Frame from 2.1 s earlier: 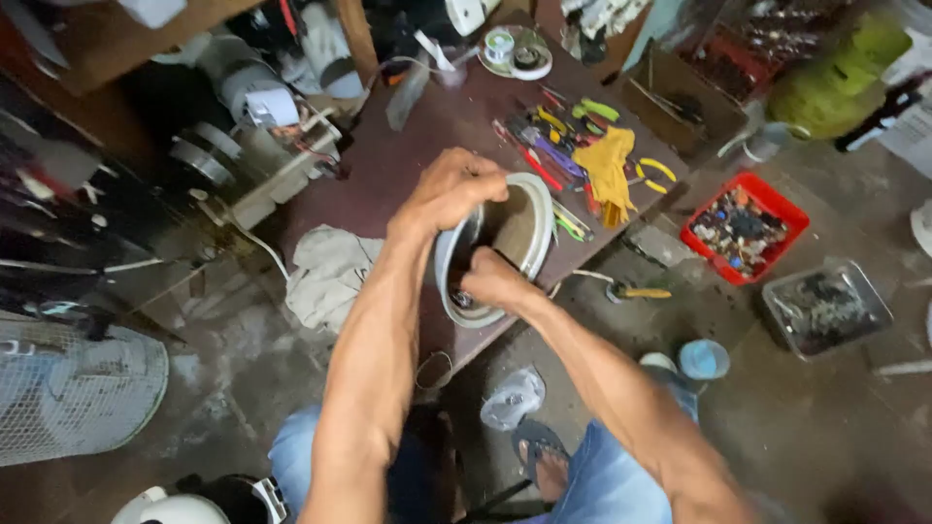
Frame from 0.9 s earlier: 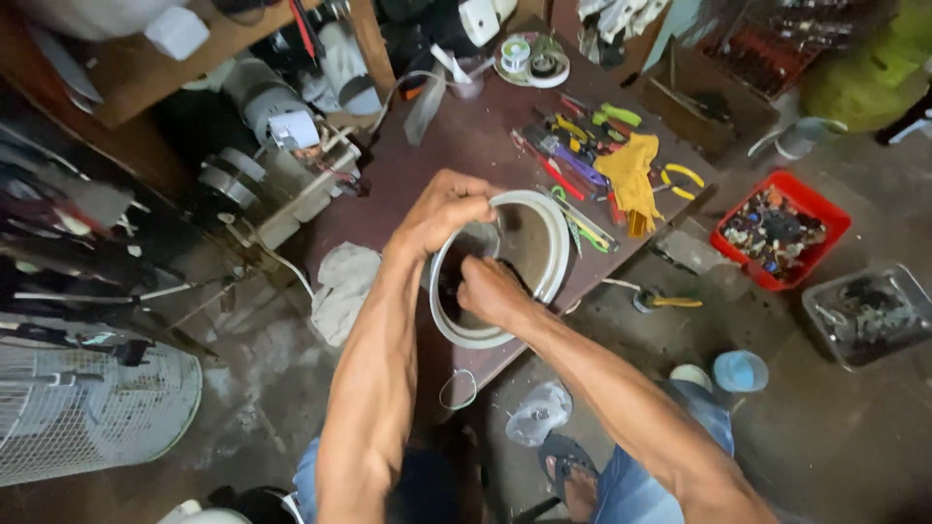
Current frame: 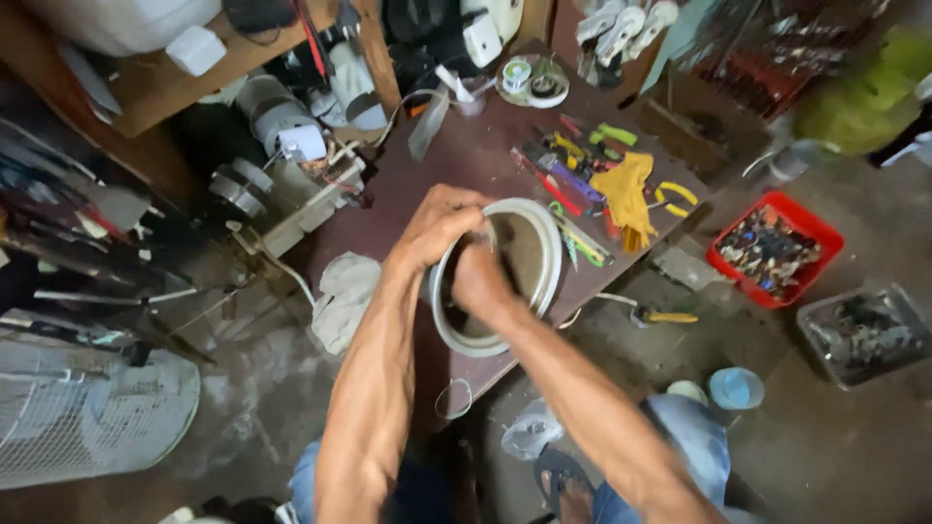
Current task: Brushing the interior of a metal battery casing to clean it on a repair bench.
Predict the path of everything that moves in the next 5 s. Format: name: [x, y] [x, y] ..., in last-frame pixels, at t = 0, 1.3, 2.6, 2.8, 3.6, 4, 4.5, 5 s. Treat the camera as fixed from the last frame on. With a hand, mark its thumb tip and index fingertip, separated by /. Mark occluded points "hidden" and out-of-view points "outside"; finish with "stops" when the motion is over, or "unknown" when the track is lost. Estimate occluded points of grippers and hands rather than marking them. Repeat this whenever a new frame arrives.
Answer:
round metal pot-shaped casing: [495, 277] [493, 273] [486, 308] [480, 313] [490, 303] [494, 293] [498, 289] [503, 285]
left hand: [491, 220]/[499, 223] [474, 220]/[490, 215] [533, 248]/[521, 218] [469, 255]/[486, 244] [529, 251]/[518, 232] [543, 232]/[525, 237] [551, 225]/[531, 245] [553, 210]/[518, 231]
right hand: [473, 277]/[479, 281] [463, 311]/[467, 312] [478, 301]/[481, 296] [474, 303]/[477, 298] [499, 300]/[502, 295] [516, 311]/[516, 309] [520, 266]/[521, 232] [526, 266]/[526, 243]

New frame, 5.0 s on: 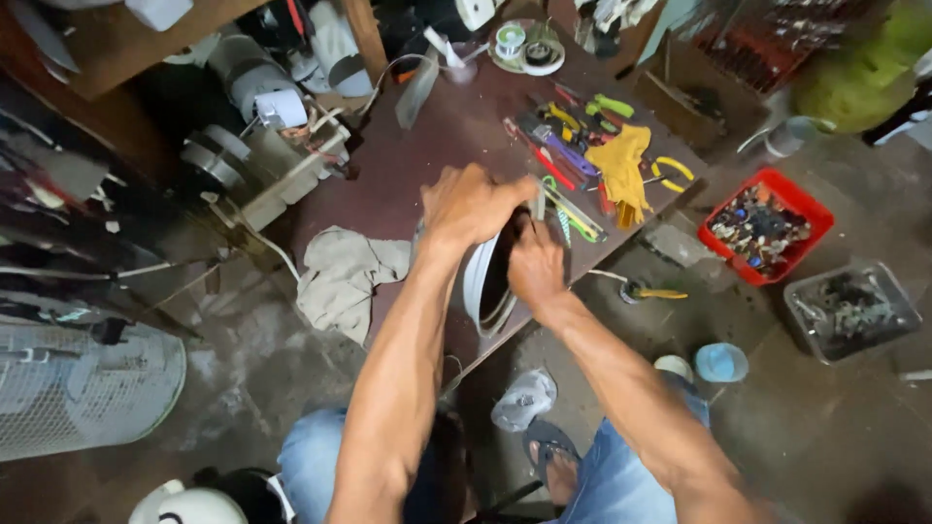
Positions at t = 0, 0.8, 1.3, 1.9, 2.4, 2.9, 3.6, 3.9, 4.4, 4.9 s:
round metal pot-shaped casing: [491, 262] [490, 254] [493, 255] [496, 248] [476, 247] [483, 254] [483, 253] [478, 252] [502, 254] [493, 258]
steel wool scrubber: hidden hidden hidden [513, 262] [468, 264] [475, 242] [486, 209] [490, 193] hidden hidden
left hand: [544, 184]/[507, 206] [520, 168]/[497, 202] [516, 170]/[501, 204] [514, 156]/[497, 195] [478, 149]/[469, 190] [502, 157]/[488, 202] [502, 158]/[486, 204] [492, 155]/[485, 196] [543, 159]/[511, 185] [493, 245]/[487, 192]
right hand: [515, 243]/[516, 219] [518, 247]/[519, 240] [512, 273]/[516, 274] [521, 261]/[512, 251] [483, 275]/[484, 280] [471, 289]/[471, 281] [475, 275]/[479, 274] [496, 221]/[498, 226] [478, 278]/[489, 267] [453, 281]/[463, 276]

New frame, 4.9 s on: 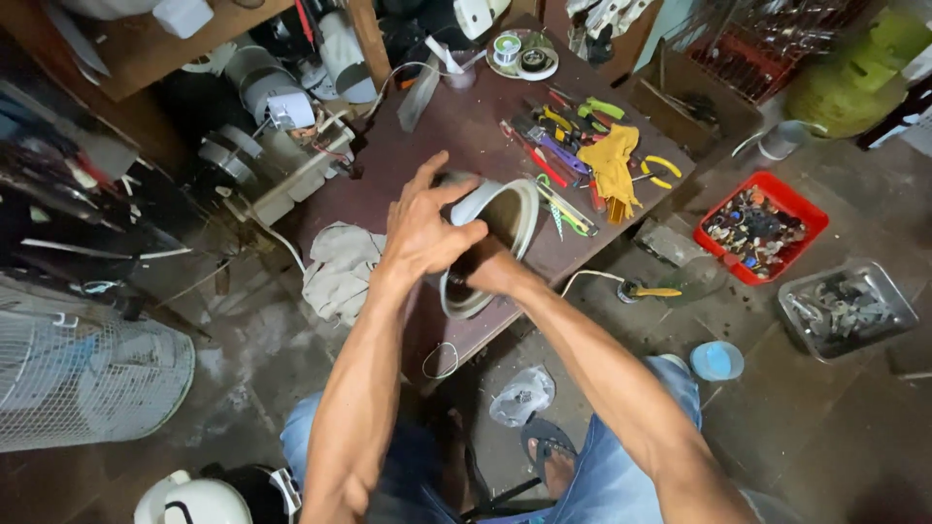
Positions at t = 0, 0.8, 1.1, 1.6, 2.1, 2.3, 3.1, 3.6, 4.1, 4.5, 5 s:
round metal pot-shaped casing: [484, 245] [483, 235] [484, 232] [491, 240] [565, 260] [579, 266] [604, 282] [606, 286] [573, 258] [461, 228] [452, 229]
left hand: [482, 232]/[477, 184] [506, 204]/[490, 172] [512, 203]/[490, 172] [508, 234]/[462, 177] [602, 294]/[564, 211] [617, 305]/[578, 218] [630, 330]/[606, 238] [632, 337]/[609, 244] [608, 291]/[569, 206] [467, 200]/[431, 148] [464, 211]/[435, 165]
right hand: [449, 274]/[460, 270] [482, 257]/[482, 246] [478, 247]/[482, 230] [491, 274]/[495, 254] [516, 280]/[519, 261] [530, 289]/[533, 270] [568, 336]/[568, 319] [537, 289]/[536, 275] [529, 276]/[526, 262] [480, 244]/[476, 236] [483, 244]/[486, 233]

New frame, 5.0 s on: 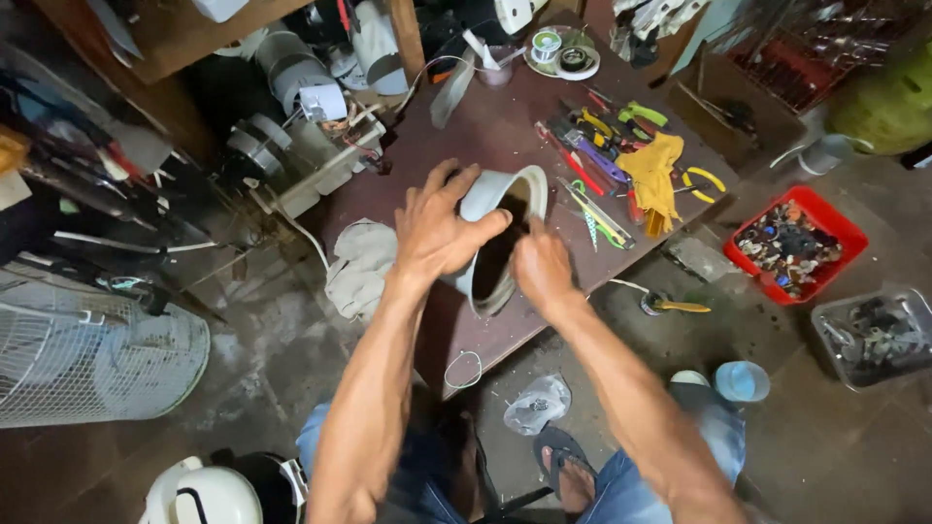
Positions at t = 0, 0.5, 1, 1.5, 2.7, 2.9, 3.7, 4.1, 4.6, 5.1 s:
round metal pot-shaped casing: [492, 237] [499, 230] [505, 231] stops
steel wool scrubber: [506, 265] [496, 275] [487, 284] hidden hidden hidden hidden hidden hidden hidden
left hand: [509, 220]/[477, 168] [538, 188]/[500, 164] [542, 190]/[508, 163] [559, 180]/[515, 163] [556, 181]/[515, 163] [554, 182]/[514, 164] [553, 183]/[512, 164] [549, 189]/[515, 163] [560, 183]/[517, 163] [558, 189]/[524, 166]
right hand: [514, 250]/[518, 238] [514, 262]/[518, 256] [499, 275]/[499, 279] [519, 255]/[521, 249] [539, 222]/[540, 224] [545, 205]/[552, 194] [542, 206]/[548, 189] [543, 206]/[551, 198] [545, 204]/[549, 197] [511, 248]/[506, 250]

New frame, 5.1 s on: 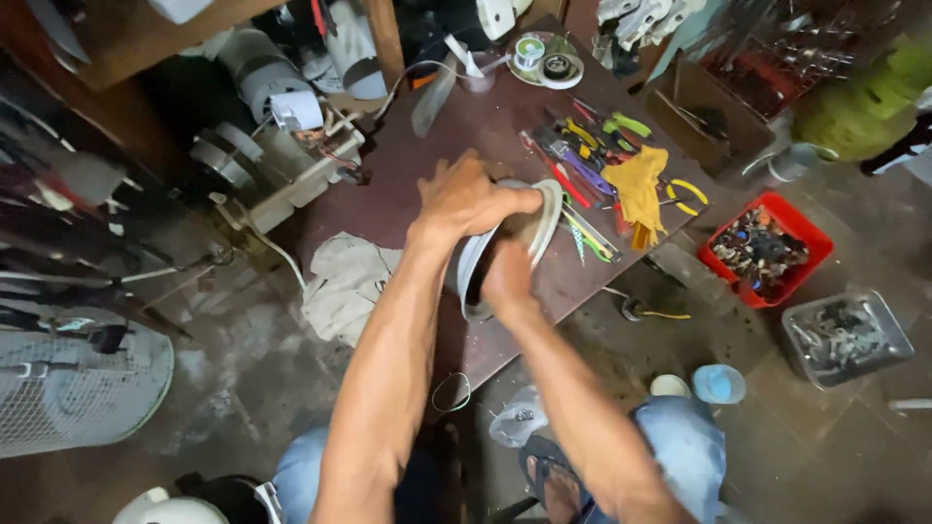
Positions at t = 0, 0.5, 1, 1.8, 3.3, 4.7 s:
left hand: [551, 208]/[513, 182] [551, 212]/[517, 181] [549, 214]/[518, 188] [543, 192]/[515, 191] [510, 190]/[510, 187] [513, 192]/[512, 188]
right hand: [496, 259]/[491, 261] [480, 263]/[482, 260] [472, 262]/[475, 259] [450, 282]/[457, 280] [480, 265]/[489, 265] [482, 301]/[489, 292]

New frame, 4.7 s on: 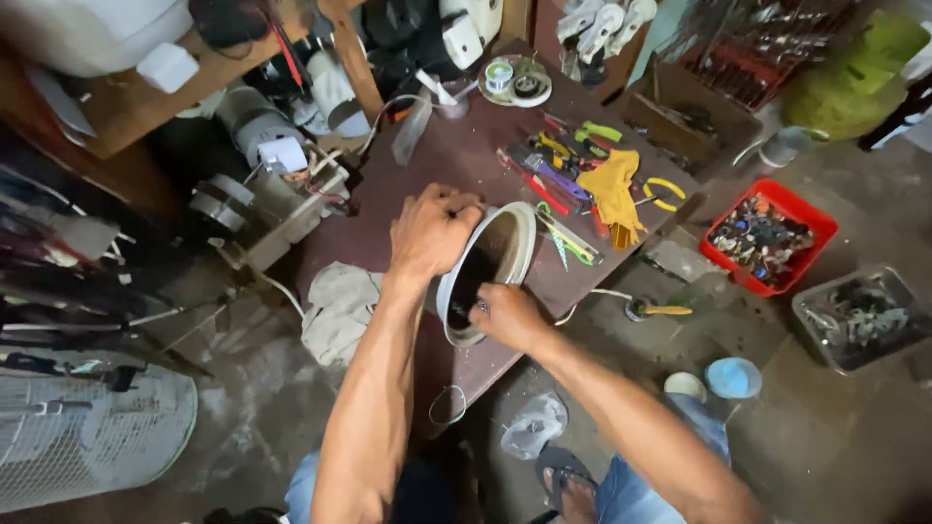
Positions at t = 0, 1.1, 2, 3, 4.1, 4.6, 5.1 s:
steel wool scrubber: [479, 307] hidden hidden hidden [466, 326] [484, 316] [474, 327]
right hand: [473, 314]/[479, 304] [506, 264]/[505, 252] [507, 279]/[505, 278] [496, 286]/[507, 288] [466, 316]/[459, 314] [474, 324]/[483, 289] [464, 343]/[467, 327]

